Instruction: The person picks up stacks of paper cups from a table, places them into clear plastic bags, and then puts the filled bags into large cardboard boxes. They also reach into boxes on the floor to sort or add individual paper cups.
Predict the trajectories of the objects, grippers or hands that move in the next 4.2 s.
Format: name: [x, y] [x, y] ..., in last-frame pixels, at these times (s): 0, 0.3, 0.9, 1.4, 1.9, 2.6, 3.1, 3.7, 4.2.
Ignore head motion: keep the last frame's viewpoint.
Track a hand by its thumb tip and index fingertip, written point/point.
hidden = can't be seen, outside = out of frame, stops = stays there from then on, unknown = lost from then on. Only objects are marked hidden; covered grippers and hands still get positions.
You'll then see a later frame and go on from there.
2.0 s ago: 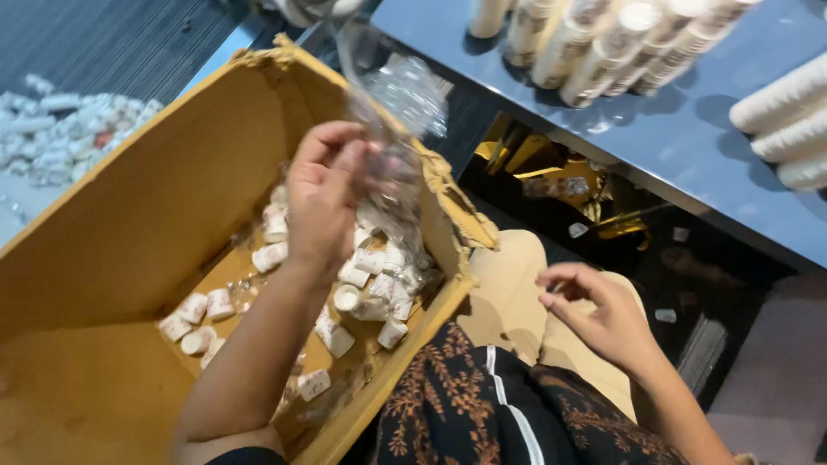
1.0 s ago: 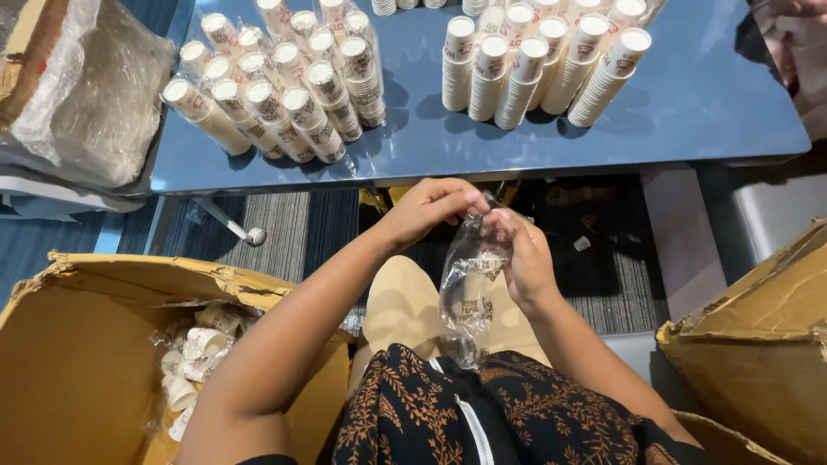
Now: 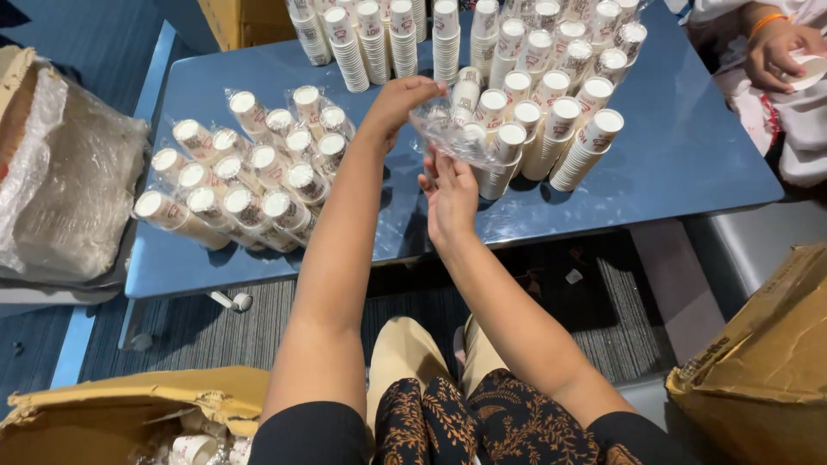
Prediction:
clear plastic bag: [452, 133] [443, 150] [438, 147] [421, 177] [449, 255] [434, 328] [426, 368] [442, 419] [379, 245]
stack of white paper cups: [438, 132] [440, 138] [437, 168] [420, 190] [437, 249] [433, 335] [427, 373] [443, 418] [379, 245]
left hand: [442, 87]/[445, 96] [441, 90]/[447, 101] [424, 152]/[428, 159] [401, 201]/[392, 210] [389, 223]/[397, 225] [429, 309]/[426, 304] [406, 312]/[405, 307] [410, 362]/[416, 376] [347, 312]/[368, 292]
right hand: [440, 159]/[439, 147] [444, 160]/[444, 152] [455, 181]/[450, 177] [435, 217]/[436, 217] [432, 235]/[430, 225] [444, 307]/[439, 300] [405, 377]/[419, 341] [449, 393]/[438, 367] [368, 282]/[383, 254]

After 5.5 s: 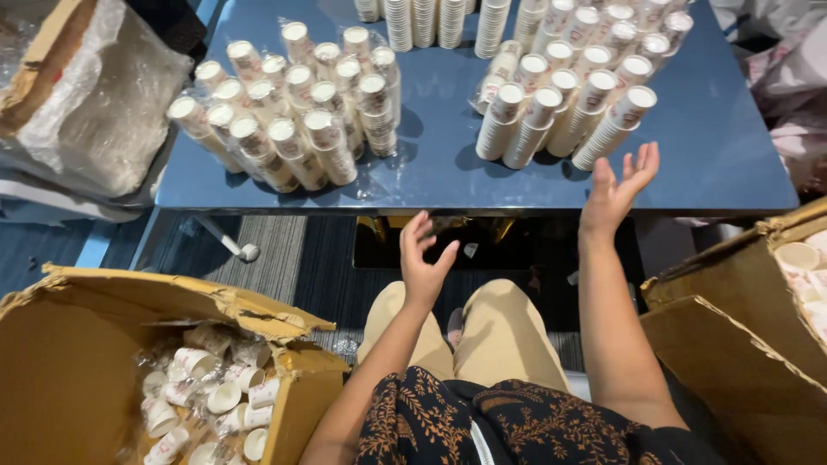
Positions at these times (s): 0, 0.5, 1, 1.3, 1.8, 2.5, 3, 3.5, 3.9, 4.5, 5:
stack of white paper cups: [532, 128] [532, 128] [519, 137] [500, 176] [487, 180] [499, 169] [488, 167] [486, 160] stops
stack of white paper cups: [499, 123] [499, 123] [493, 120] [466, 166] [448, 174] [460, 166] [453, 160] [455, 150] stops
bunch of paper cup stacks: [566, 106] [572, 88] [544, 92] [492, 105] [473, 113] [482, 103] [486, 108] [489, 115] stops
left hand: [456, 245]/[424, 214] [487, 65]/[488, 46] [482, 46]/[507, 38] [436, 69]/[459, 63] [406, 82]/[434, 73] [514, 184]/[429, 137] [510, 180]/[425, 138] [456, 280]/[392, 249] outside/[183, 453] [241, 462]/[234, 403] [91, 426]/[77, 429]
right hand: [597, 161]/[654, 147] [661, 87]/[625, 74] [618, 100]/[574, 101] [547, 92]/[522, 74] [533, 91]/[511, 78] [550, 53]/[522, 38] [550, 74]/[508, 70] [579, 153]/[552, 146] [376, 346]/[375, 342] outside [297, 404]/[276, 357]

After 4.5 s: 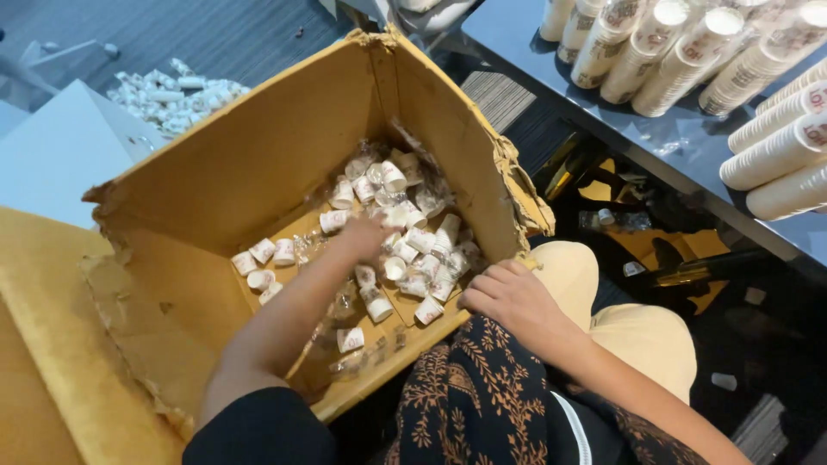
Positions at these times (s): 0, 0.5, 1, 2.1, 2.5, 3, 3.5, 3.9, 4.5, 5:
clear plastic bag: hidden [435, 145] outside outside outside outside outside outside [772, 290] [699, 322]
stack of white paper cups: [791, 191] [791, 191] [791, 191] [791, 191] [791, 191] [791, 191] outside [814, 236] [753, 281] [675, 318]
left hand: [381, 269]/[401, 224] [422, 152]/[412, 147] outside outside outside outside outside [822, 210]/[818, 210] [784, 232]/[782, 233] [808, 296]/[811, 288]
right hand: [479, 311]/[469, 301] [551, 267]/[571, 215] outside outside outside outside outside outside outside outside/[823, 293]

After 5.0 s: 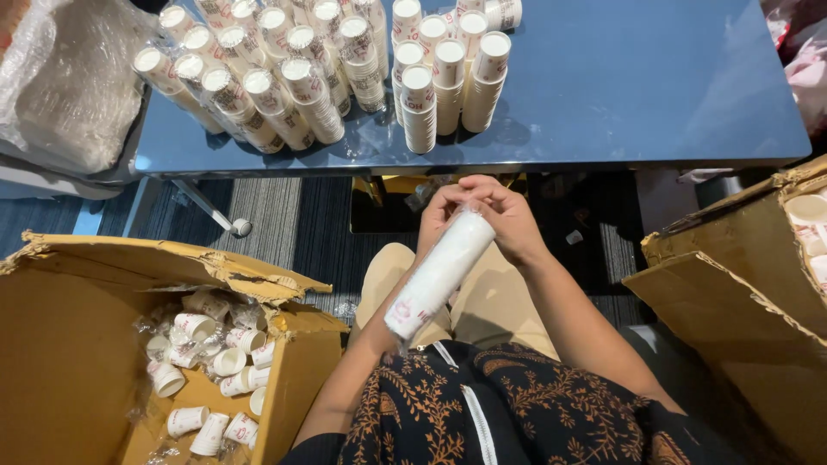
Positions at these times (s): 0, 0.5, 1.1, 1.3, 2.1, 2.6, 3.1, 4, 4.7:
clear plastic bag: [439, 274] [456, 274] [397, 263] [421, 257] [325, 109] [308, 108] stops
stack of white paper cups: [439, 274] [455, 274] [396, 263] [420, 258] [324, 109] [308, 108] stops
clear plastic bag: hidden hidden hidden hidden hidden hidden hidden [135, 364] [380, 216]
left hand: [471, 206]/[469, 199] [433, 252]/[439, 220] [362, 225]/[377, 215] [366, 227]/[383, 224] [336, 249]/[352, 232] [338, 320]/[309, 288] outside/[21, 463] [31, 387]/[42, 363] [289, 206]/[289, 192]
right hand: [471, 201]/[469, 202] [455, 220]/[450, 214] [413, 306]/[409, 250] [405, 257]/[396, 227] [319, 144]/[335, 106] [336, 204]/[334, 154] outside/[252, 429] [255, 336]/[246, 254] [445, 212]/[440, 215]

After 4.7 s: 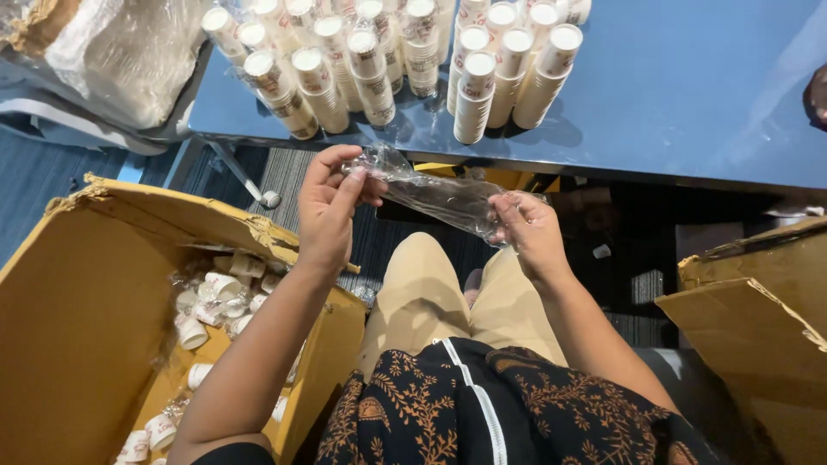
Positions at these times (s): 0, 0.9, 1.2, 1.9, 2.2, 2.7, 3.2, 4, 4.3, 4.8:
clear plastic bag: [437, 196] [562, 182] [539, 238] [539, 77] [434, 59] [464, 86] [452, 125] [510, 204] [406, 246] [475, 278]
stack of white paper cups: [474, 98] [474, 98] [474, 98] [474, 98] [468, 106] [464, 115] [458, 139] [503, 203] [411, 244] [475, 282]
left hand: [354, 172]/[356, 158] [603, 177]/[635, 168] [550, 184]/[564, 170] [465, 65]/[459, 45] [450, 77]/[454, 63] [446, 105]/[445, 101] [439, 144]/[439, 139] [435, 189]/[431, 179] [450, 201]/[448, 195] [455, 219]/[450, 210]
right hand: [500, 202]/[492, 205] [613, 171]/[613, 172] [629, 174]/[597, 156] [503, 90]/[498, 92] [494, 94]/[488, 89] [485, 121]/[480, 120] [482, 148]/[475, 147] [480, 182]/[467, 181] [473, 204]/[467, 207] [459, 207]/[453, 197]

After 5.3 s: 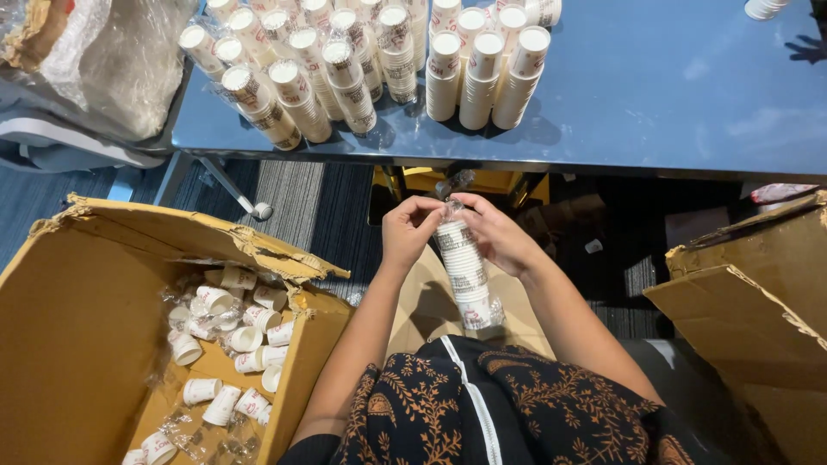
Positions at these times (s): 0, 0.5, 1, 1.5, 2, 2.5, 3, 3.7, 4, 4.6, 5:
clear plastic bag: [467, 271] [462, 215] [463, 185] [450, 178] [391, 105] [370, 85] stops
stack of white paper cups: [467, 274] [462, 215] [463, 185] [450, 178] [391, 105] [370, 85] stops
clear plastic bag: hidden hidden hidden hidden hidden hidden hidden [40, 397] [77, 374] [323, 364] [470, 315]
left hand: [442, 211]/[442, 206] [426, 208]/[425, 200] [423, 207]/[430, 200] [413, 189]/[431, 182] [401, 247]/[391, 222] outside/[187, 427] [203, 379]/[178, 348] outside [54, 380]/[17, 368] [311, 299]/[316, 253] [439, 211]/[454, 198]
right hand: [465, 215]/[454, 200] [476, 235]/[465, 196] [464, 206]/[468, 152] [428, 210]/[465, 152] [385, 138]/[401, 90] [369, 149]/[398, 103] [272, 443]/[279, 408] [277, 415]/[264, 416] [240, 398]/[212, 390] [322, 291]/[312, 231] [454, 223]/[449, 186]

